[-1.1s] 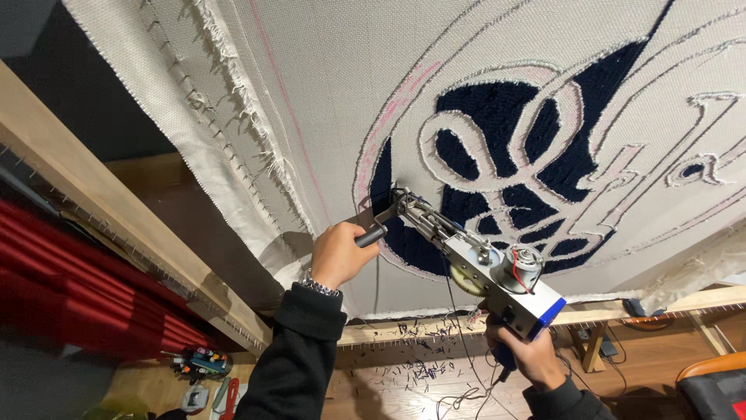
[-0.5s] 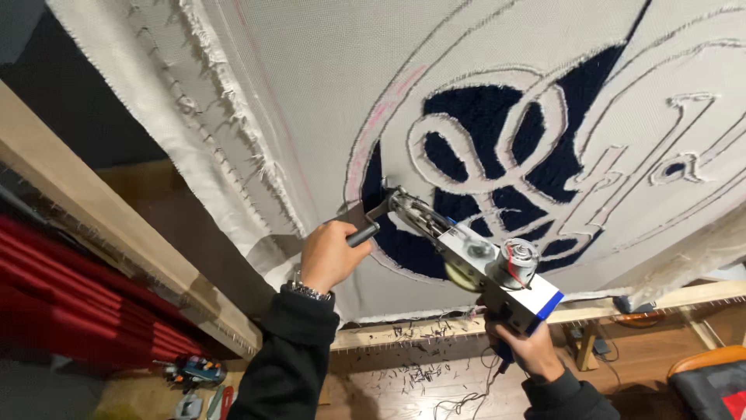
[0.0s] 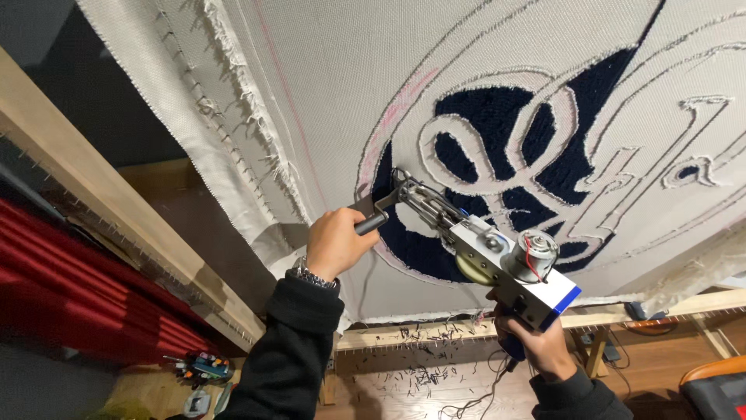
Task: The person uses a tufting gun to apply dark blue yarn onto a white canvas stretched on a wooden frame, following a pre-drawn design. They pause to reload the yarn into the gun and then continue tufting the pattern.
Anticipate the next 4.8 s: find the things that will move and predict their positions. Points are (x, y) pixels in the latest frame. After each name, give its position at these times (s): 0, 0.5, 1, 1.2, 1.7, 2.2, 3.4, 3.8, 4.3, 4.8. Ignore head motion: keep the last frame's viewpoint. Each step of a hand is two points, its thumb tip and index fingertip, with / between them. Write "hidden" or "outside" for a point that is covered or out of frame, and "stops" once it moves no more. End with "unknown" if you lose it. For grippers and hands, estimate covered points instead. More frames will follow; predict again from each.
silver and blue tufting gun: (492, 254) (492, 249) (496, 237) (498, 236) (501, 229) (507, 217) (576, 264) (579, 289) (546, 297) (534, 300)
dark blue yarn strand: (456, 303) (456, 303) (456, 303) (456, 303) (456, 303) hidden (471, 307) (464, 322) (448, 332) (444, 338)
left hand: (372, 240)/(355, 250) (377, 231)/(353, 245) (374, 228)/(358, 242) (371, 225)/(353, 236) (371, 213)/(354, 227) (370, 203)/(353, 218) (479, 266)/(489, 267) (479, 293)/(484, 299) (461, 301)/(469, 300) (454, 301)/(425, 264)
right hand: (506, 327)/(513, 297) (506, 321)/(504, 304) (504, 310)/(498, 291) (506, 307)/(500, 286) (507, 299)/(501, 277) (509, 293)/(503, 268) (601, 358)/(596, 335) (600, 381)/(592, 374) (570, 374)/(574, 377) (553, 370)/(562, 377)

